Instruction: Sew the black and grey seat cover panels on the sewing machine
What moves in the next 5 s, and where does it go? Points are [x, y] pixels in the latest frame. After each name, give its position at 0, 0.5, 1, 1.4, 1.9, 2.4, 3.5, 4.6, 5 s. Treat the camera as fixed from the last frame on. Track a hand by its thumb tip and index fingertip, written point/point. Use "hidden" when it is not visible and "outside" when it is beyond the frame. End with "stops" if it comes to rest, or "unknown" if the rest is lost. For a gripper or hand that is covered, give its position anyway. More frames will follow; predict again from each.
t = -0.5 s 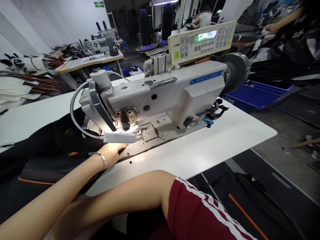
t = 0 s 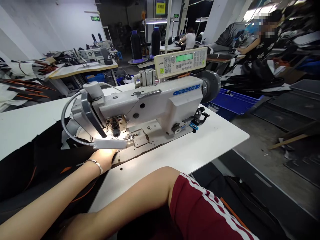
black and grey seat cover with orange piping: [53, 175] [47, 183] [43, 189] [42, 199] [43, 204] [31, 220] [53, 214] outside outside
left hand: [109, 158]/[119, 149] [108, 159]/[117, 149] [107, 163]/[117, 150] [110, 160]/[114, 160] [109, 162]/[115, 158] [102, 172]/[114, 159] [105, 163]/[115, 157] [86, 187]/[94, 182] [95, 211]/[114, 185]
right hand: outside outside outside outside outside outside outside [98, 221]/[94, 224] [116, 230]/[113, 232]

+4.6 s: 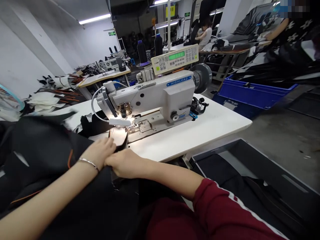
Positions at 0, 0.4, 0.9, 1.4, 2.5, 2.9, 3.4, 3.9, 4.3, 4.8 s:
black and grey seat cover with orange piping: [62, 170] [77, 174] [84, 166] [89, 158] [93, 157] [92, 163] [92, 152] [94, 151] [95, 153] [93, 156]
left hand: [106, 150]/[110, 150] [111, 168]/[124, 157] [117, 162]/[127, 154] [119, 152]/[127, 148] [109, 143]/[103, 138] [120, 151]/[123, 153] [120, 150]/[128, 144] [117, 144]/[120, 147] [121, 146]/[122, 148] [119, 149]/[127, 146]
right hand: [112, 167]/[110, 169] [125, 182]/[122, 183] [128, 171]/[127, 174] [128, 158]/[129, 162] [122, 160]/[118, 158] [129, 160]/[130, 162] [127, 153]/[129, 156] [124, 154]/[125, 150] [122, 155]/[125, 149] [127, 152]/[128, 155]

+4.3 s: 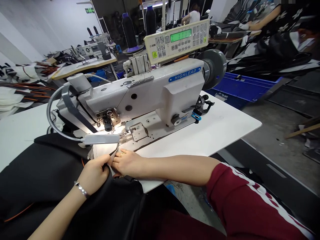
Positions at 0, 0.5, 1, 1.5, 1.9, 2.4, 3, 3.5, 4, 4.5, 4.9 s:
black and grey seat cover with orange piping: [67, 187] [64, 191] [71, 180] [76, 173] [72, 173] [66, 161] [77, 173] [61, 190] [69, 182] [62, 185] [64, 186]
left hand: [107, 167]/[110, 169] [106, 169]/[117, 161] [108, 164]/[117, 155] [110, 155]/[117, 150] [112, 150]/[116, 149] [104, 146]/[100, 144] [102, 181]/[113, 168] [103, 179]/[113, 177] [109, 172]/[115, 174] [107, 163]/[108, 163] [104, 166]/[108, 163]
right hand: [111, 177]/[115, 166] [117, 173]/[119, 177] [118, 168]/[120, 171] [118, 163]/[120, 166] [119, 160]/[120, 162] [118, 160]/[114, 162] [118, 171]/[121, 163] [119, 169]/[125, 167] [126, 164]/[125, 166] [123, 159]/[125, 160] [124, 160]/[123, 160]

